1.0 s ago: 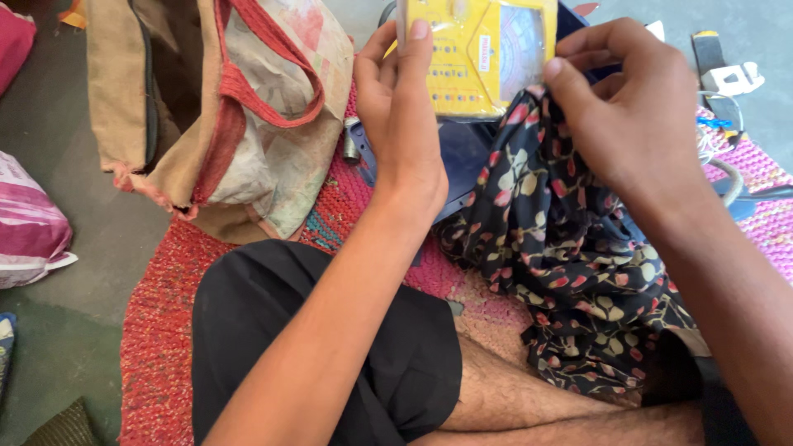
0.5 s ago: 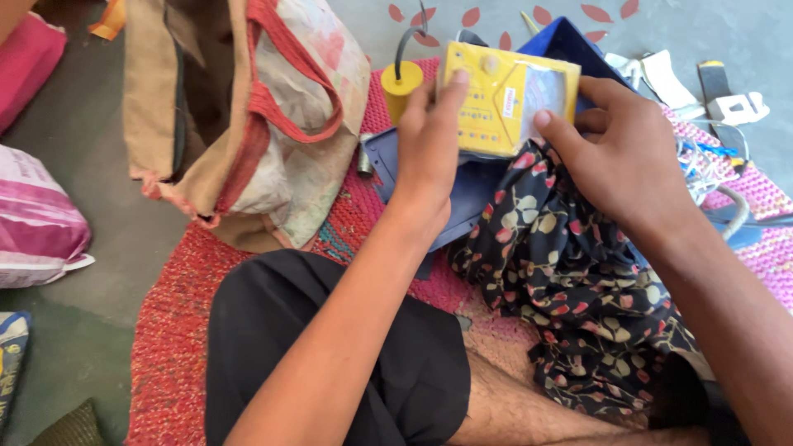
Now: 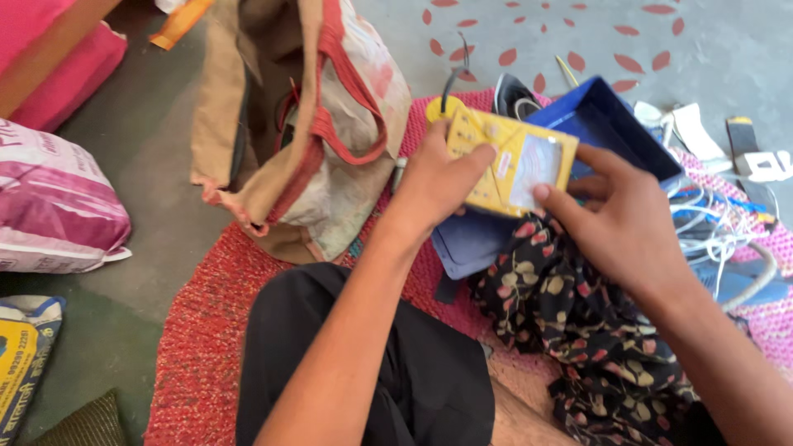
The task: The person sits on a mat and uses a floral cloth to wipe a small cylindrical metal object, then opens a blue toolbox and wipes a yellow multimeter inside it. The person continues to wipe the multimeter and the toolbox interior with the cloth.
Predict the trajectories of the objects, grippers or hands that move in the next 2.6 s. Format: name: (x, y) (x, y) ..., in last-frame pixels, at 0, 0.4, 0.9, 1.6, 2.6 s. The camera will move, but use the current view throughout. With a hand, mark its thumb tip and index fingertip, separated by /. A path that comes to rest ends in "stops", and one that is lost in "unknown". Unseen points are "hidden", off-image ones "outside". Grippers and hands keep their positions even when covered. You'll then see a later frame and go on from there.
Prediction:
yellow multimeter: (511, 164) (518, 180) (559, 145) (579, 148) (533, 166)
black floral cloth: (589, 322) (589, 323) (602, 310) (612, 306) (587, 325)
blue plastic toolbox: (545, 192) (545, 192) (545, 192) (492, 203) (479, 203)
left hand: (490, 145)/(459, 125) (489, 164)/(477, 132) (489, 147)/(471, 114) (469, 169)/(455, 157) (491, 175)/(442, 170)
right hand: (541, 192)/(574, 151) (535, 206)/(572, 162) (602, 154)/(613, 150) (624, 150)/(664, 143) (579, 187)/(601, 162)

